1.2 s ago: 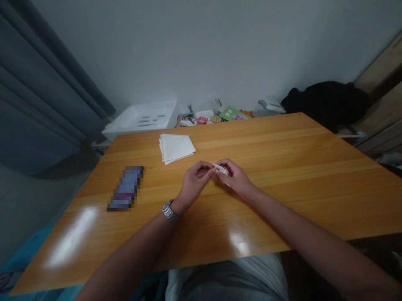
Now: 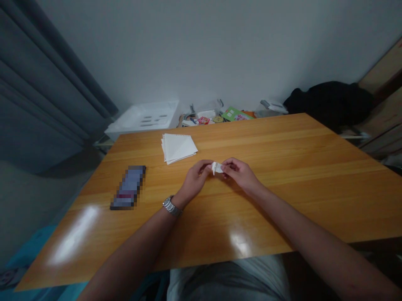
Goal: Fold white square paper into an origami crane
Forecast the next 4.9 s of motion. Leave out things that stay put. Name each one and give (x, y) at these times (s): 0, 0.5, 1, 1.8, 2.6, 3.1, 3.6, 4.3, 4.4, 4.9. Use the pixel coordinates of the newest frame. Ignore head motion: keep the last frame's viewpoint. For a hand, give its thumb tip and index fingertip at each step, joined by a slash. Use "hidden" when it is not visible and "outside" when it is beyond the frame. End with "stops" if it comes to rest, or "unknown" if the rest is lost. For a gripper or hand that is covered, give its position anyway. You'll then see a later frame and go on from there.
white origami crane: (217, 168) (216, 170) (217, 171) (216, 168) (216, 176) (234, 148) (244, 137) stops
right hand: (221, 167)/(223, 168) (220, 169)/(222, 168) (222, 167)/(224, 168) (223, 166)/(226, 167) (221, 173)/(221, 172) (238, 147)/(241, 148) (248, 137)/(250, 137) (248, 146)/(255, 148) (243, 150)/(251, 153) (227, 159)/(234, 163)

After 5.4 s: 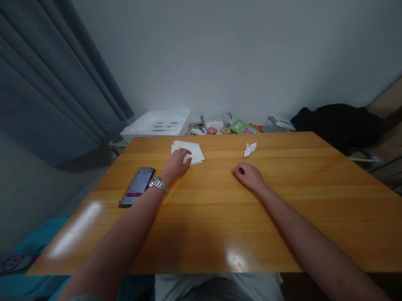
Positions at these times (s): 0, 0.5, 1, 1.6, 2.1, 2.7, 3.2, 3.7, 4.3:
white paper sheet with perforated edge: (189, 151) (188, 152) (187, 150) (188, 151) (188, 152) (185, 145) (215, 176) (214, 182) (214, 184)
left hand: (191, 159)/(192, 155) (191, 164)/(191, 158) (187, 157)/(188, 155) (187, 163)/(190, 159) (189, 162)/(190, 158) (187, 156)/(190, 147) (215, 195)/(217, 187) (215, 196)/(219, 191) (213, 188)/(210, 173)
right hand: (233, 169)/(239, 175) (233, 170)/(239, 174) (234, 169)/(240, 174) (234, 169)/(240, 174) (234, 169)/(240, 174) (234, 170)/(240, 175) (236, 167)/(240, 173) (219, 182)/(216, 171) (216, 186)/(213, 175)

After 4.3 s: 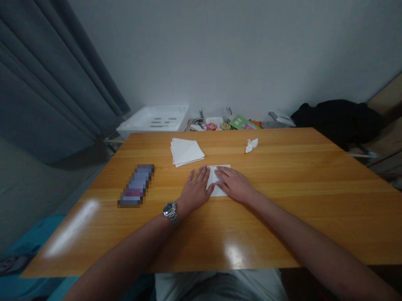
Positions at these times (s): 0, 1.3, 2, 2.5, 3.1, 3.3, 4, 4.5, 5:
left hand: (214, 185)/(211, 170) (208, 185)/(206, 169) (216, 198)/(218, 181) (215, 196)/(218, 182) (214, 200)/(217, 182) (212, 194)/(216, 183) (208, 183)/(212, 180) (207, 179)/(208, 170) (207, 180)/(207, 173)

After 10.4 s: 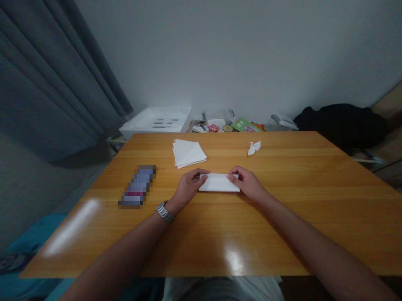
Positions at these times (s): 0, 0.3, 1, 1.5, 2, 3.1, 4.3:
white paper sheet with perforated edge: (219, 183) (220, 185) (222, 193) (223, 179) (222, 177) (225, 176) (223, 182)
left hand: (207, 178)/(209, 175) (207, 179)/(209, 175) (212, 183)/(215, 181) (211, 177)/(209, 169) (218, 180)/(218, 181) (219, 177)/(221, 182) (211, 171)/(210, 173)
right hand: (228, 178)/(229, 178) (228, 179)/(229, 180) (224, 185)/(223, 188) (228, 176)/(228, 179) (228, 173)/(228, 177) (231, 172)/(231, 177) (228, 176)/(228, 181)

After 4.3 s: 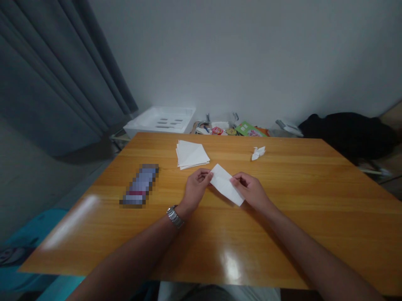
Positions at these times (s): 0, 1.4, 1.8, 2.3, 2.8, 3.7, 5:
white paper sheet with perforated edge: (226, 185) (233, 199) (232, 195) (232, 194) stops
left hand: (215, 173)/(213, 174) (222, 182)/(220, 184) (218, 177)/(219, 181) (219, 178)/(220, 181) (223, 178)/(220, 184) stops

